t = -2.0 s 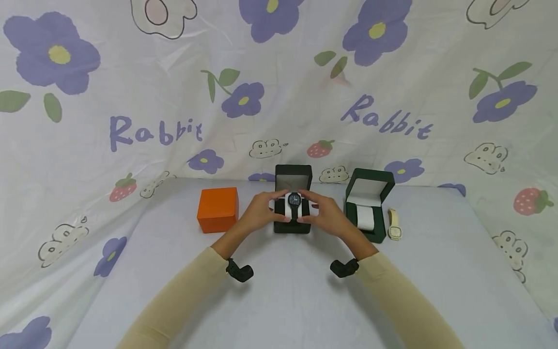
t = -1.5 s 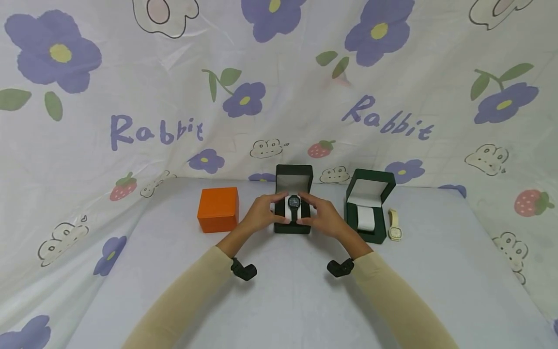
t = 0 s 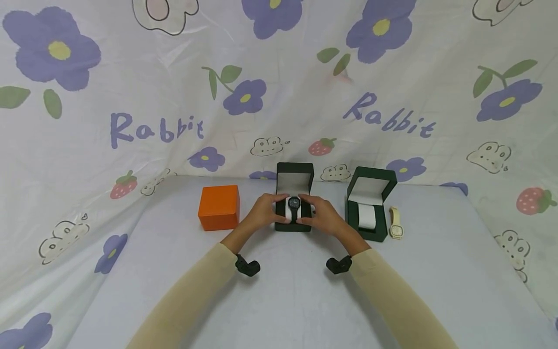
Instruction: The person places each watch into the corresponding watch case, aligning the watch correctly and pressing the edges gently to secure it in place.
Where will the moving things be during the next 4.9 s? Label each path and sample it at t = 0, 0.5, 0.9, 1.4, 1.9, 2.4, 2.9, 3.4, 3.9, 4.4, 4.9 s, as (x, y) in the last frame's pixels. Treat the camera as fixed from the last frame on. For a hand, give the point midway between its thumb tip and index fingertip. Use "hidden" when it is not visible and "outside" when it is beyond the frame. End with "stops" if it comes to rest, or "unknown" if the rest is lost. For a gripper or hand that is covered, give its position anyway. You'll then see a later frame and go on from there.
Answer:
right hand: (300, 205) (300, 206) (300, 206) (314, 186) (317, 166) (310, 169) (308, 174) (308, 176) (308, 181) (308, 184) (308, 190)

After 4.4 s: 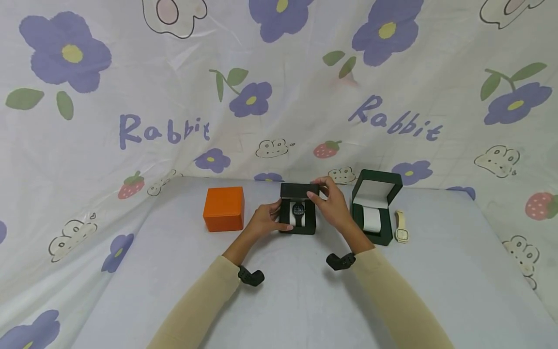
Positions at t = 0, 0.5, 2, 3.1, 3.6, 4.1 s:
right hand: (312, 186) (312, 192) (311, 205) (311, 214) (310, 215) (317, 209)

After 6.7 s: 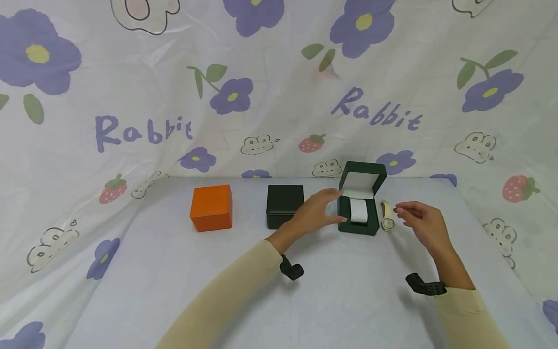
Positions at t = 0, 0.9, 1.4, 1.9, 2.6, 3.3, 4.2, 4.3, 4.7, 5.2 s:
left hand: (343, 203) (350, 205) (352, 205) (353, 206) (352, 209) stops
right hand: (391, 204) (385, 212) (385, 215) (385, 218) (381, 217) (384, 215) stops

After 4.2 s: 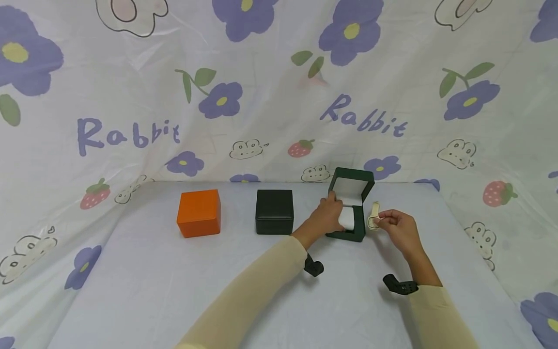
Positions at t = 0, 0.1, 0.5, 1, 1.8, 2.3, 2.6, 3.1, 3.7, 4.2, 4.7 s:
cream and gold watch: (373, 220) (374, 220) (373, 221) (374, 220) (374, 220) (374, 215) (375, 213) (373, 208) (352, 206) (335, 206) (319, 209)
white watch cushion: (346, 218) (347, 218) (346, 218) (347, 219) (346, 218) (347, 216) (347, 213) (341, 207) (327, 206) (314, 210) (307, 211)
left hand: (341, 216) (341, 215) (342, 217) (340, 216) (341, 214) (343, 211) (343, 209) (336, 203) (323, 201) (311, 206) (303, 208)
right hand: (371, 214) (371, 215) (371, 214) (371, 215) (371, 214) (371, 209) (374, 207) (371, 202) (353, 199) (336, 198) (319, 200)

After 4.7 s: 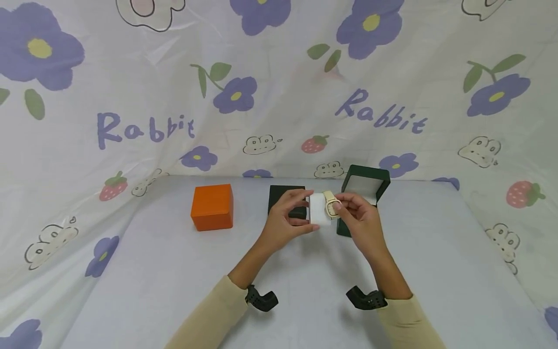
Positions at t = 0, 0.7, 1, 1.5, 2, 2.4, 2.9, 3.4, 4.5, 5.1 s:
cream and gold watch: (332, 207) (325, 205) (321, 203) (318, 203) (320, 209) (323, 211) (321, 209) stops
white watch cushion: (320, 208) (314, 206) (310, 204) (309, 203) (312, 209) stops
left hand: (316, 205) (310, 203) (307, 201) (305, 201) (307, 205) (309, 207) stops
right hand: (333, 198) (327, 199) (325, 202) (322, 203) (323, 206) stops

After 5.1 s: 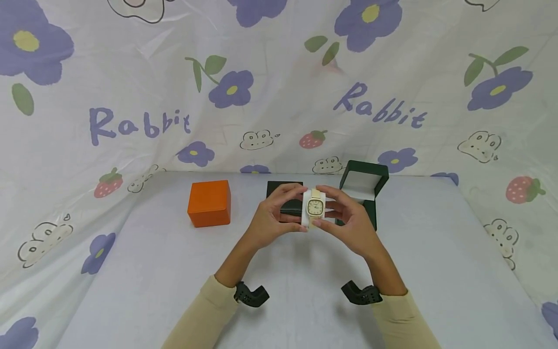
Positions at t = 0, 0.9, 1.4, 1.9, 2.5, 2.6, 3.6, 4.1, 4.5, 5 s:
cream and gold watch: (315, 207) (314, 208) (314, 207) (313, 205) (313, 205) (313, 205) (332, 202) (343, 201) (351, 199) (360, 199)
white watch cushion: (313, 208) (313, 209) (313, 208) (313, 208) (313, 208) (312, 208) (330, 206) (341, 205) (349, 204) (358, 203)
left hand: (308, 206) (308, 206) (308, 206) (308, 205) (307, 204) (307, 204) (324, 202) (335, 199) (342, 198) (350, 198)
right hand: (317, 202) (317, 203) (322, 204) (320, 205) (320, 205) (320, 205) (335, 204) (345, 202) (351, 200) (360, 201)

